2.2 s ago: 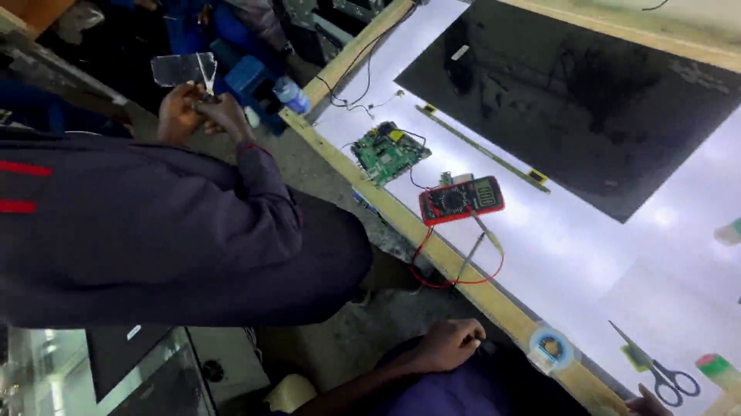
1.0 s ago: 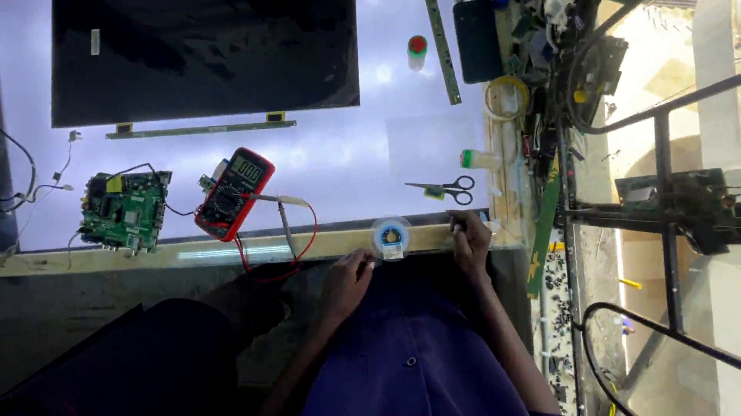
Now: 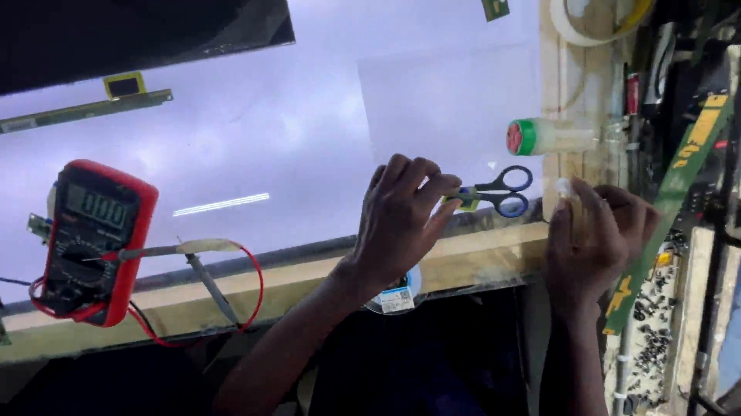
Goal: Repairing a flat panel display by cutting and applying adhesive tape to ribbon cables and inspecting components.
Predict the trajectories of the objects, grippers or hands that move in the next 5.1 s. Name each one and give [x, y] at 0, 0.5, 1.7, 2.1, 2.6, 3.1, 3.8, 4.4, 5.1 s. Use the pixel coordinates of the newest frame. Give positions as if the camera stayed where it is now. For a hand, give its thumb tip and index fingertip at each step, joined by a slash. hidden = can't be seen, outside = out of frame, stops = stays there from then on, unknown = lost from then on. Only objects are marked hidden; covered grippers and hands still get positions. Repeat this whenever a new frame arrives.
small yellow ribbon cable chip: [467, 203] [475, 199] [458, 212] [459, 213] [460, 212] [460, 213] [447, 220] [460, 208] [459, 209]
small white cotton wad: [564, 187] [573, 209] [446, 227] [461, 226] [481, 224] [503, 222] [468, 198] [457, 222] [462, 213]
left hand: [457, 200]/[455, 187] [462, 188]/[456, 194] [437, 208]/[427, 213] [437, 208]/[427, 213] [439, 207]/[429, 213] [441, 212]/[433, 217] [430, 222]/[420, 223] [439, 206]/[429, 207] [440, 204]/[431, 207]
right hand: [571, 196]/[575, 180] [582, 208]/[580, 208] [461, 228]/[449, 235] [451, 225]/[446, 235] [454, 229]/[448, 239] [511, 225]/[515, 229] [477, 200]/[479, 205] [463, 222]/[463, 234] [469, 212]/[469, 224]

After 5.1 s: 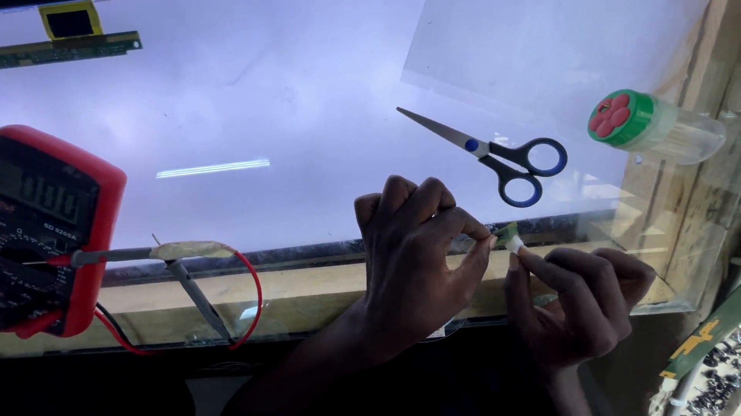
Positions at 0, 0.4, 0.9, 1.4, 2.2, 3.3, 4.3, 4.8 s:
small white cotton wad: [514, 244] [514, 242] [536, 256] [518, 238] [525, 247] [511, 256] [502, 255] [498, 255]
right hand: [522, 242]/[523, 259] [518, 236]/[516, 258] [543, 250]/[549, 255] [520, 226]/[520, 251] [542, 242]/[537, 276] [516, 252]/[511, 271] [494, 255]/[499, 282] [497, 263]/[497, 270]

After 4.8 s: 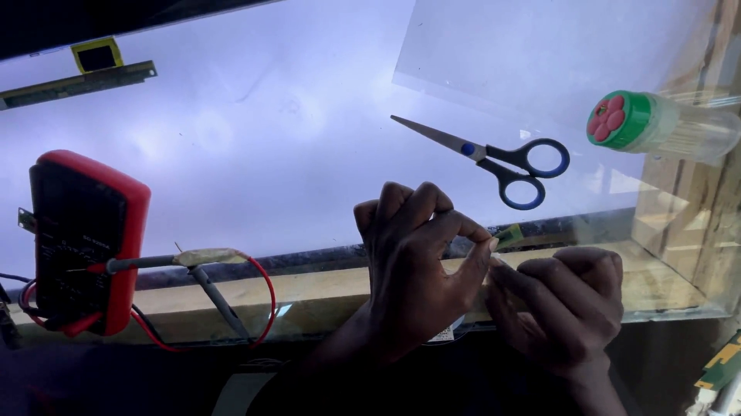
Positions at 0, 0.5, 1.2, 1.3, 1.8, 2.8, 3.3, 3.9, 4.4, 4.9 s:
small yellow ribbon cable chip: [508, 236] [507, 236] [507, 237] [506, 237] [505, 238] [505, 238] [505, 237] [506, 238] [505, 238] [494, 243]
small white cotton wad: [496, 259] [501, 268] [505, 250] [513, 260] [510, 255] [506, 255] [505, 256] [522, 250] [535, 253] [495, 222]
right hand: [494, 267]/[496, 274] [501, 268]/[504, 281] [507, 246]/[506, 263] [523, 256]/[516, 272] [513, 251]/[510, 268] [510, 252]/[510, 265] [513, 252]/[508, 268] [532, 241]/[529, 263] [549, 250]/[547, 281] [506, 218]/[504, 219]

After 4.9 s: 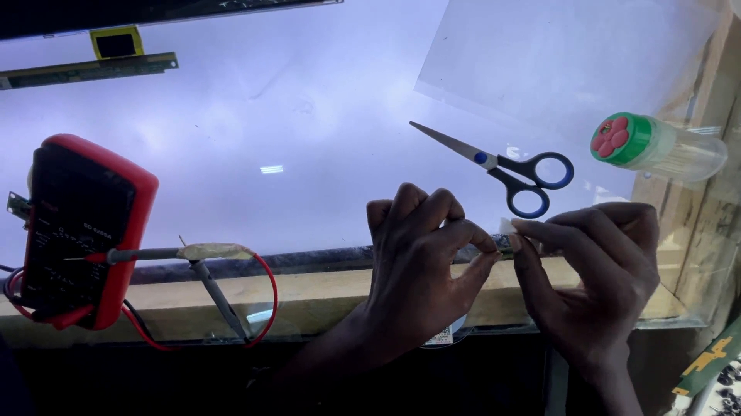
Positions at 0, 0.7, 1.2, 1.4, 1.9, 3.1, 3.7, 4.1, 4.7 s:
small white cotton wad: [508, 226] [503, 226] [503, 241] stops
right hand: [518, 224]/[516, 225] [551, 250]/[513, 237] [558, 246]/[525, 240] [561, 251]/[532, 244] [571, 259]/[547, 259] [559, 258]/[532, 257] [561, 259]/[530, 257] [565, 264]/[534, 249] [565, 266]/[533, 255]

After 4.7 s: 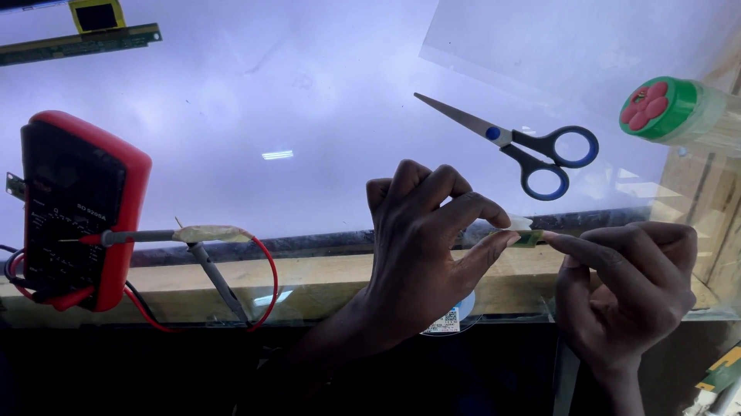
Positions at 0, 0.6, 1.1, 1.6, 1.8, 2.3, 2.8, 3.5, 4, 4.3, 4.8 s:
black and blue scissors: [504, 139] [504, 139] [504, 139] [502, 144] [458, 262] outside [489, 404] [475, 369] [474, 367] [459, 363] [442, 361]
small yellow ribbon cable chip: [527, 237] [507, 245] stops
clear and blue tape spool: [447, 312] [447, 312] [447, 312] [447, 312] [447, 312] [447, 312] [427, 320] [403, 299] [400, 313] [400, 327] [393, 349]
left hand: [519, 232]/[501, 227] [338, 341]/[359, 306] [345, 392]/[362, 373] outside outside outside [374, 373]/[429, 389] [394, 355]/[385, 320] [396, 356]/[383, 328] [380, 361]/[386, 337] [357, 382]/[351, 383]
right hand: [584, 251]/[549, 238] [496, 379]/[489, 354] [568, 264]/[564, 268] [511, 169]/[522, 170] [465, 320]/[455, 335] outside outside outside/[494, 390] outside/[495, 390] outside/[475, 384] outside/[458, 383]

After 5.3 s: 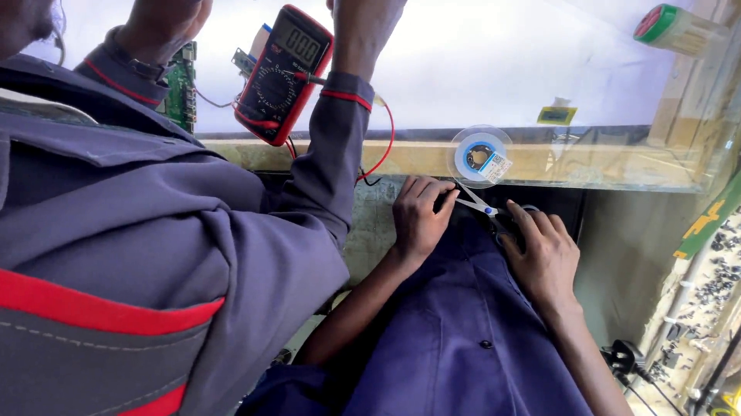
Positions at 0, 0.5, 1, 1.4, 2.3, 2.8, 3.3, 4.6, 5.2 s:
black and blue scissors: [493, 214] [506, 219] [519, 221] [522, 218] [503, 214] stops
left hand: [455, 187]/[452, 185] [459, 188]/[455, 177] [469, 182]/[469, 166] [471, 182]/[470, 167] [463, 191]/[457, 189] [470, 190]/[460, 193] [459, 192]/[455, 195] [456, 189]/[451, 185] [460, 191]/[452, 192]
right hand: [503, 238]/[510, 202] [516, 244]/[524, 208] [526, 247]/[537, 212] [530, 246]/[541, 211] [514, 239]/[521, 203] stops

